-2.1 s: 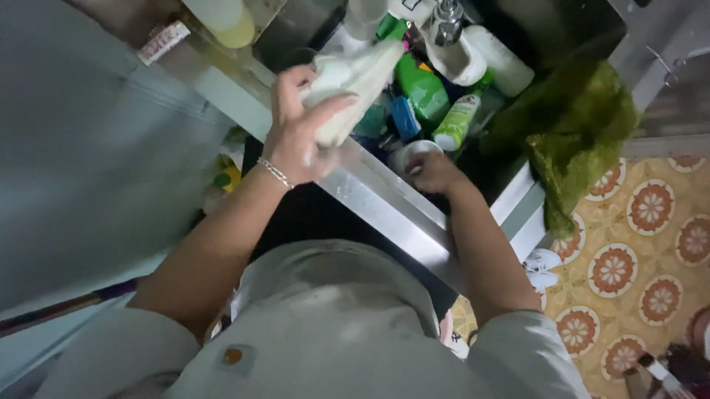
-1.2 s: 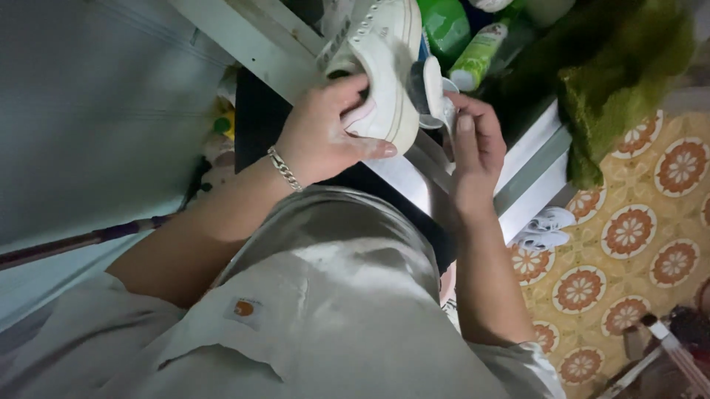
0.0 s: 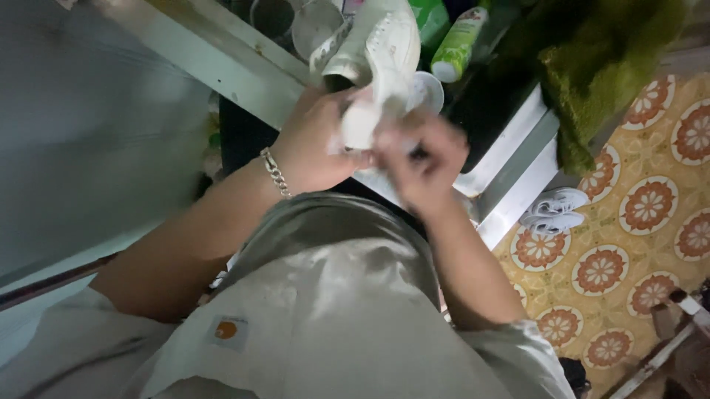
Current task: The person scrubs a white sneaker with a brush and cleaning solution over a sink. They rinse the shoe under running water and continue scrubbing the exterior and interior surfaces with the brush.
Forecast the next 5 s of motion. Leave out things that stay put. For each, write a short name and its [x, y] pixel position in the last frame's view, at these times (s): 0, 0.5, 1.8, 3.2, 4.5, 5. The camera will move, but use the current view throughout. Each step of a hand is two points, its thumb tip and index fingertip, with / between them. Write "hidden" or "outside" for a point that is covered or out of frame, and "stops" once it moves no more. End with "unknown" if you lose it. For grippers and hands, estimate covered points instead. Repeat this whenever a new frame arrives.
white sneaker: [379, 64] [374, 69] [364, 104] [381, 110] [343, 111] [316, 104]
white scrub brush: [372, 131] [410, 106] [434, 100] [428, 102] [387, 126] [399, 90]
left hand: [391, 153]/[377, 118] [380, 152]/[361, 120] [345, 167]/[297, 156] [363, 188]/[328, 159] [295, 191]/[262, 160] [274, 181]/[216, 131]
right hand: [381, 130]/[391, 149] [412, 109]/[424, 126] [443, 104]/[449, 118] [433, 107]/[441, 124] [391, 126]/[405, 142] [403, 92]/[402, 106]

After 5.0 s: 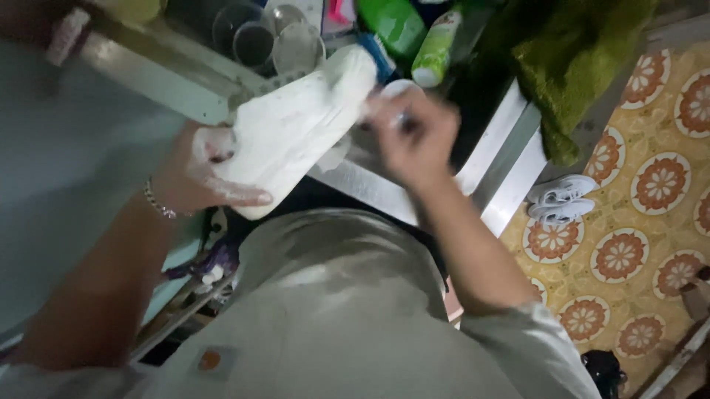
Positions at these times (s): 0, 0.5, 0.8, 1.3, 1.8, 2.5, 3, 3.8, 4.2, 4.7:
white sneaker: [297, 127] [292, 119] [288, 115] [289, 113] [288, 116] [315, 104] [323, 99] [312, 93] [322, 87] [390, 64]
white scrub brush: [372, 105] [385, 57] [383, 57] [365, 58] [321, 126] [364, 129] [387, 131] [408, 123] [383, 150] [399, 132]
left hand: [265, 205]/[204, 165] [263, 196]/[207, 156] [262, 187]/[211, 157] [257, 183]/[223, 157] [263, 186]/[218, 161] [347, 185]/[321, 150] [383, 181]/[348, 145] [356, 163]/[360, 141] [363, 140]/[364, 133] [392, 128]/[398, 99]
right hand: [374, 108]/[377, 120] [392, 54]/[414, 72] [390, 53]/[412, 69] [369, 60]/[375, 59] [325, 121]/[331, 129] [368, 129]/[390, 139] [390, 128]/[413, 143] [418, 131]/[430, 146] [395, 151]/[407, 179] [408, 126]/[417, 162]

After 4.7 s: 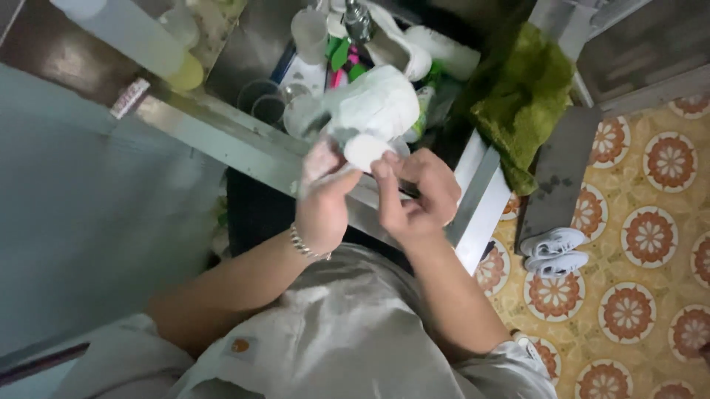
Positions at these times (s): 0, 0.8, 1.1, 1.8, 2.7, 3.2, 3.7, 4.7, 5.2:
white sneaker: [366, 111] [341, 116] [330, 125] [307, 160] [291, 175] [276, 145] [337, 121] [317, 141] [287, 144]
white scrub brush: [375, 157] [339, 178] [375, 147] [349, 128] [337, 143] [392, 112] [379, 117] [354, 127] [400, 124]
left hand: [370, 155]/[374, 135] [314, 135]/[317, 159] [306, 162]/[315, 143] [276, 176]/[294, 168] [260, 206]/[277, 194] [219, 156]/[236, 154] [330, 168]/[336, 153] [296, 91]/[280, 75] [301, 112]/[290, 132]
right hand: [381, 153]/[390, 180] [350, 173]/[359, 193] [389, 140]/[400, 161] [357, 128]/[363, 142] [353, 146]/[354, 163] [401, 114]/[404, 125] [390, 154]/[360, 171] [340, 165]/[367, 127] [403, 137]/[412, 130]

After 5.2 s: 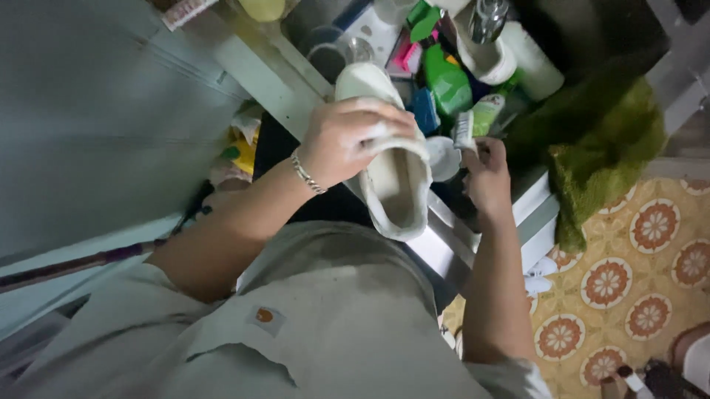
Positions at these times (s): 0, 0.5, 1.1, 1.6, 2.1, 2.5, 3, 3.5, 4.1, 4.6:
white sneaker: [386, 155] [389, 164] [423, 182] [431, 185] [435, 185] [437, 182] [435, 172] [426, 139] [419, 111] [408, 90]
white scrub brush: [466, 135] [442, 160] [468, 105] [476, 103] [485, 100] [469, 122] [447, 143] [514, 110] [503, 105] hidden
left hand: [421, 130]/[389, 140] [411, 134]/[407, 123] [436, 122]/[438, 124] [430, 138]/[454, 122] [432, 129]/[452, 126] [418, 138]/[441, 117] [409, 103]/[430, 96] [394, 89]/[403, 64] [381, 87]/[414, 84] [372, 55]/[403, 59]
right hand: [466, 151]/[474, 144] [456, 170]/[455, 150] [462, 116]/[478, 120] [484, 102]/[487, 120] [500, 98]/[502, 123] [488, 123]/[473, 139] [460, 141]/[447, 151] [508, 124]/[532, 84] [457, 115]/[457, 132] [444, 179]/[441, 184]

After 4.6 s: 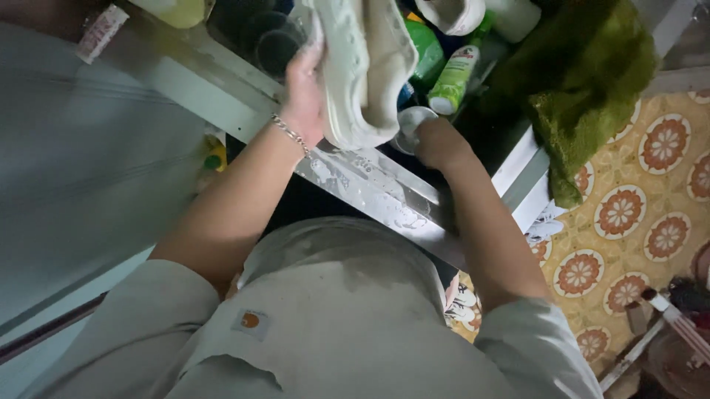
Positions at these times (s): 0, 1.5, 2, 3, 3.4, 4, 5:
white sneaker: [364, 67] [407, 93] [405, 97] [412, 106] [413, 107] [410, 106] [407, 103]
white scrub brush: hidden [456, 88] hidden hidden hidden [474, 109] hidden
left hand: [315, 36]/[352, 32] [412, 48]/[412, 77] [408, 49]/[412, 57] [422, 77]/[432, 77] [426, 69]/[438, 66] [419, 64]/[431, 60] [407, 59]/[420, 49]
right hand: [430, 147]/[427, 152] [451, 102]/[446, 104] [431, 116]/[428, 114] [430, 120]/[447, 116] unknown

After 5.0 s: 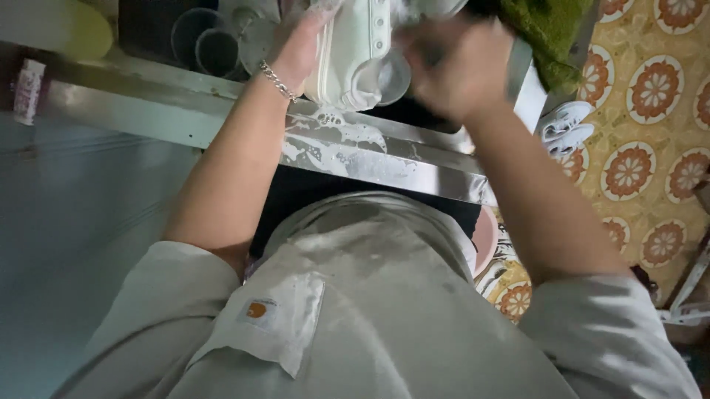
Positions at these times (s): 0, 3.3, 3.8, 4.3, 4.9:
white sneaker: [355, 50] [319, 66] [335, 68] [325, 64] [335, 59]
white scrub brush: hidden [416, 77] [388, 78] [420, 55] [401, 32]
left hand: [333, 0]/outside [266, 65]/[274, 37] [266, 42]/[274, 34] [281, 38]/[276, 7] [246, 40]/[266, 21]
right hand: [401, 51]/[397, 48] [415, 104]/[423, 85] [353, 107]/[367, 80] [396, 94]/[406, 77] [380, 94]/[387, 62]

